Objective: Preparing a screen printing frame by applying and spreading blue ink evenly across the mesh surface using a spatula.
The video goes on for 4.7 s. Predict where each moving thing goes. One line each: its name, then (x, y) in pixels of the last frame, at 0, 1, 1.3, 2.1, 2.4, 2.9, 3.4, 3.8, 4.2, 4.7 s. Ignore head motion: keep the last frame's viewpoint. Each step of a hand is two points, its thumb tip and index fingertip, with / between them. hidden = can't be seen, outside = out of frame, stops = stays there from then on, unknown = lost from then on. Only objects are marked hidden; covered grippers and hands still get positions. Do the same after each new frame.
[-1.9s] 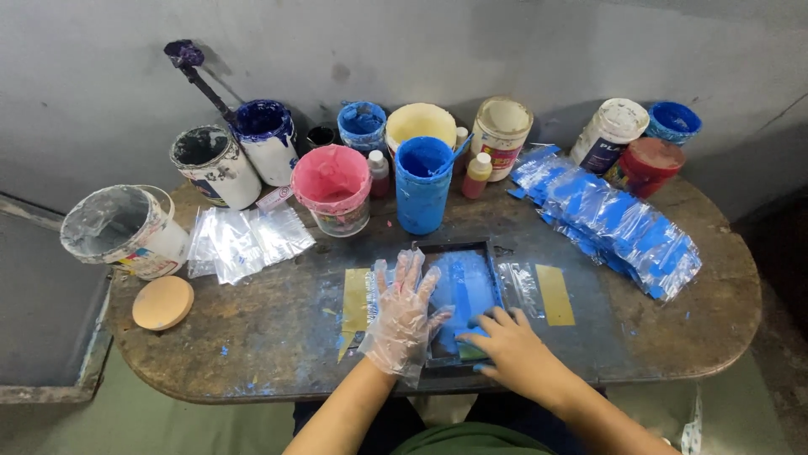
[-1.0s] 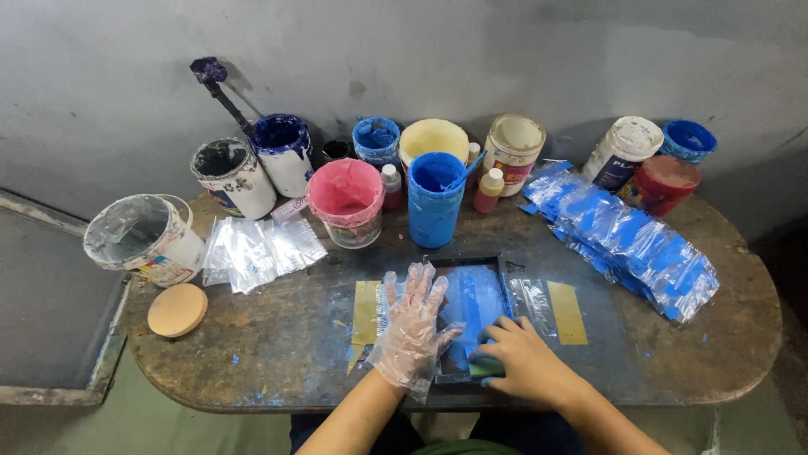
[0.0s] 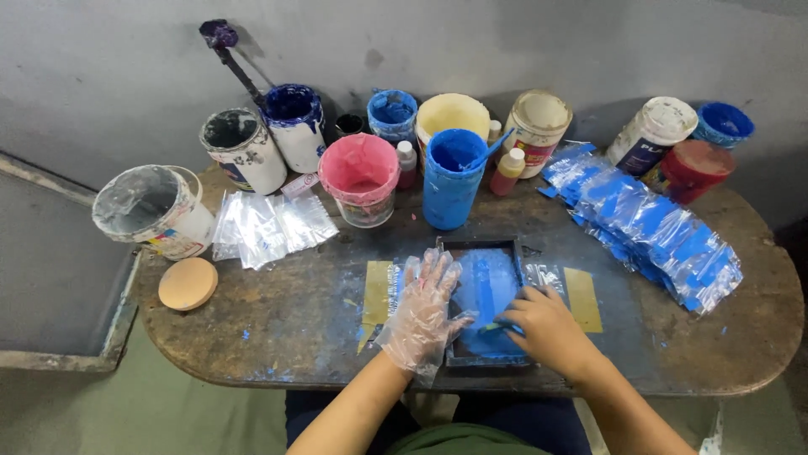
small green squeegee spatula coated in blue ink: (494, 327) (497, 270) (496, 275) (497, 270) (497, 272) (497, 272) (497, 291) (496, 306) (498, 321) (498, 273)
left hand: (473, 316)/(457, 268) (464, 306)/(455, 272) (465, 308)/(456, 274) (465, 305)/(451, 264) (461, 306)/(449, 265) stops
right hand: (506, 330)/(500, 320) (507, 276)/(508, 271) (503, 281)/(504, 277) (506, 273)/(509, 272) (507, 279)/(508, 274) (506, 279)/(507, 274) (504, 295)/(504, 294) (506, 311)/(507, 313) (510, 327)/(512, 325) (506, 278)/(509, 275)

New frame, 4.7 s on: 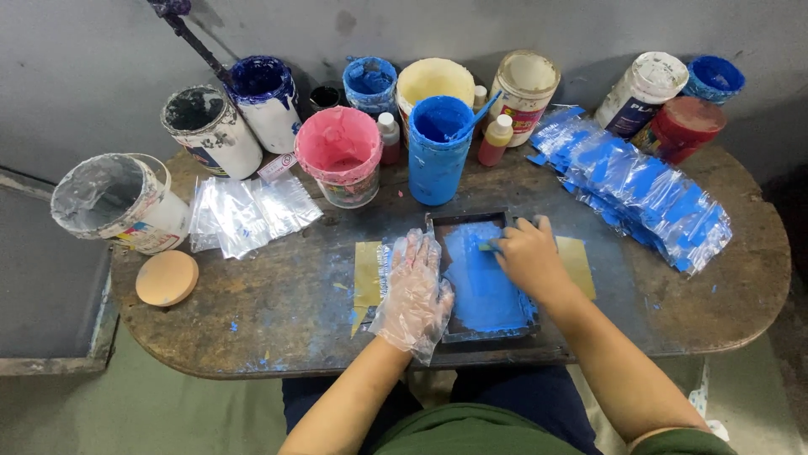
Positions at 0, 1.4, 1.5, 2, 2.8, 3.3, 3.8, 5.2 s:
small green squeegee spatula coated in blue ink: (490, 246) (485, 271) (484, 266) (489, 243) (485, 245) (488, 281) (489, 248) (492, 285)
right hand: (498, 252)/(501, 248) (490, 271)/(497, 259) (488, 266)/(496, 254) (495, 244)/(503, 231) (495, 250)/(497, 246) (499, 286)/(498, 282) (499, 252)/(499, 252) (503, 289)/(507, 286)

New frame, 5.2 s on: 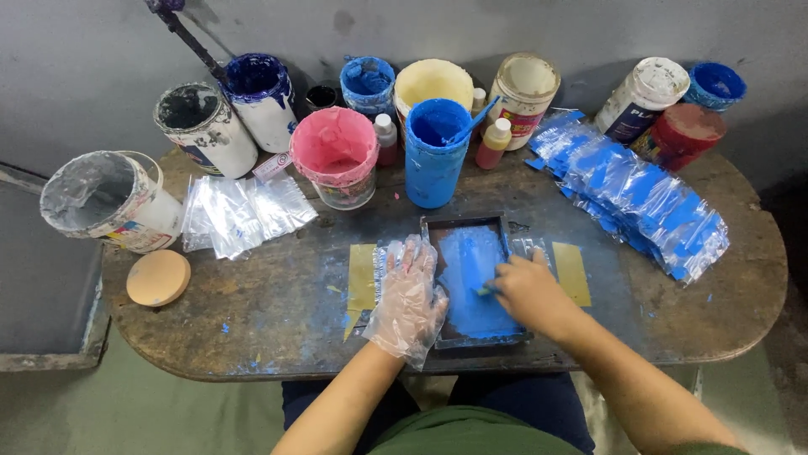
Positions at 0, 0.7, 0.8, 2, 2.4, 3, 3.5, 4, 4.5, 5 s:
small green squeegee spatula coated in blue ink: (486, 289) (483, 309) (483, 306) (486, 317) (491, 323) (495, 296) (482, 310) (475, 343) (500, 350) (500, 350)
left hand: (445, 291)/(433, 250) (445, 292)/(434, 252) (445, 293)/(434, 252) (447, 293)/(434, 253) (446, 293)/(433, 254) (447, 295)/(435, 257) (448, 293)/(434, 255) (438, 282)/(426, 242) (386, 279)/(373, 242) (385, 261)/(389, 229)
right hand: (498, 294)/(502, 291) (496, 309)/(500, 313) (498, 304)/(501, 306) (500, 310)/(503, 311) (497, 314)/(503, 320) (495, 283)/(501, 273) (483, 295)/(492, 304) (494, 329)/(488, 318) (489, 358)/(482, 327) (510, 313)/(509, 292)

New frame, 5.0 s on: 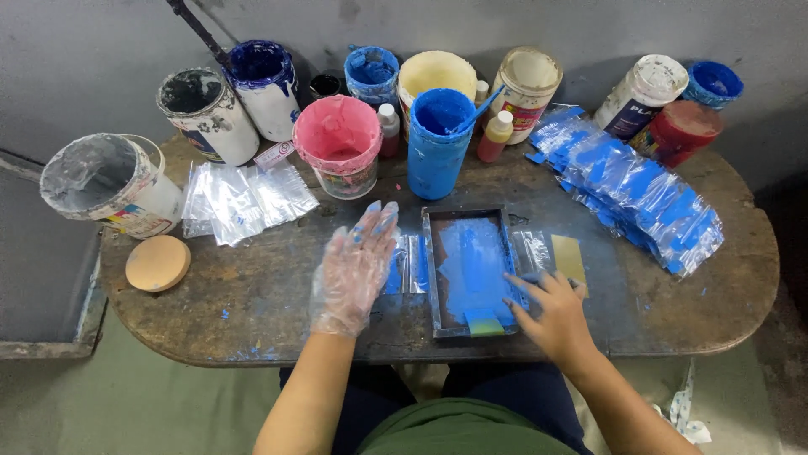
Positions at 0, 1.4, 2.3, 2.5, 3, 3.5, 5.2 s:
dark wooden screen printing frame with blue ink: (470, 272) (472, 270) (474, 268) (475, 269) (510, 259) (552, 239) (531, 265)
left hand: (385, 249)/(389, 217) (396, 250)/(398, 253) (394, 259)/(395, 257) (393, 258)/(395, 257) (393, 257)/(393, 254) (391, 254)/(391, 255) (466, 290)/(468, 268)
right hand: (508, 303)/(507, 283) (509, 287)/(526, 271) (512, 287)/(529, 273) (514, 287)/(532, 274) (545, 276)/(563, 279) (590, 262)/(610, 255) (574, 279)/(587, 270)

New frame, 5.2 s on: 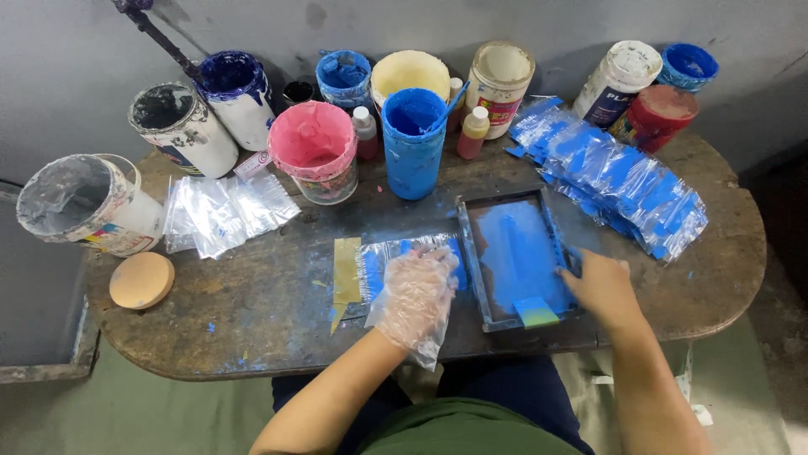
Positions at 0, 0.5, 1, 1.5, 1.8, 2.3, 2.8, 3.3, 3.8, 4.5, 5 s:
dark wooden screen printing frame with blue ink: (516, 259) (492, 256) (489, 256) (495, 250) (508, 245) (571, 225) (519, 252) (507, 253) (509, 255) (507, 251) (540, 238)
left hand: (453, 289)/(454, 266) (442, 275)/(430, 252) (444, 274)/(434, 250) (398, 254)/(394, 239) (372, 255)/(364, 240) (385, 261)/(380, 246) (397, 270)/(386, 251) (402, 259)/(384, 248) (409, 260)/(382, 248) (421, 262)/(424, 262) (419, 261)/(419, 255)
right hand: (561, 271)/(573, 261) (533, 266)/(547, 256) (530, 267)/(543, 258) (534, 264)/(546, 255) (548, 259)/(561, 252) (610, 247)/(618, 231) (556, 267)/(567, 259) (545, 263)/(558, 256) (549, 265)/(560, 255) (548, 262)/(559, 256) (577, 255)/(591, 252)

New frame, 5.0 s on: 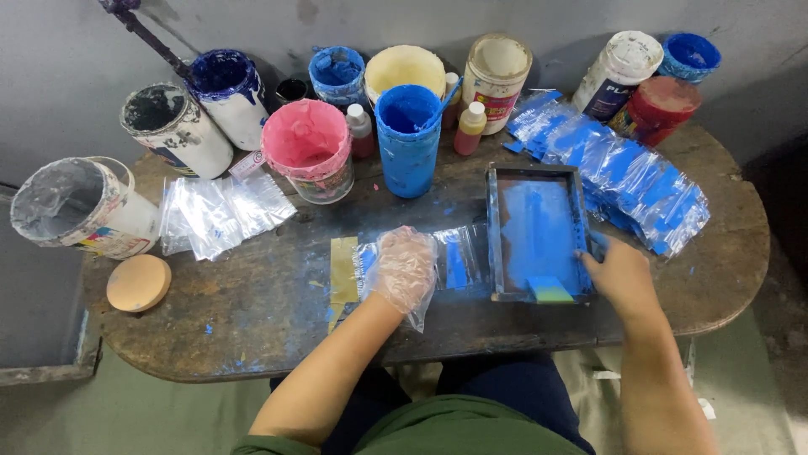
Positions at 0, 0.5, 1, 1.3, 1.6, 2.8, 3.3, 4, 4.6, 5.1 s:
dark wooden screen printing frame with blue ink: (539, 235) (504, 254) (509, 255) (510, 255) (527, 233) (511, 257) stops
small green squeegee spatula coated in blue ink: (550, 291) (550, 291) (550, 291) (550, 291) (550, 291) (550, 291) (550, 291) (537, 298) (524, 253) (520, 279)
left hand: (417, 260)/(417, 254) (417, 261)/(420, 256) (416, 262)/(418, 256) (418, 261)/(419, 252) (418, 260)/(420, 253) (416, 261)/(421, 254) (434, 259)/(434, 237) (491, 320)/(473, 241) (481, 329)/(475, 247) (478, 322)/(476, 244)
right hand: (577, 253)/(591, 249) (548, 258)/(560, 247) (550, 263)/(564, 253) (551, 263)/(565, 252) (568, 248)/(581, 240) (554, 264)/(567, 253) (546, 268)/(573, 243) (534, 303)/(531, 293) (522, 255)/(523, 247) (520, 284)/(523, 267)

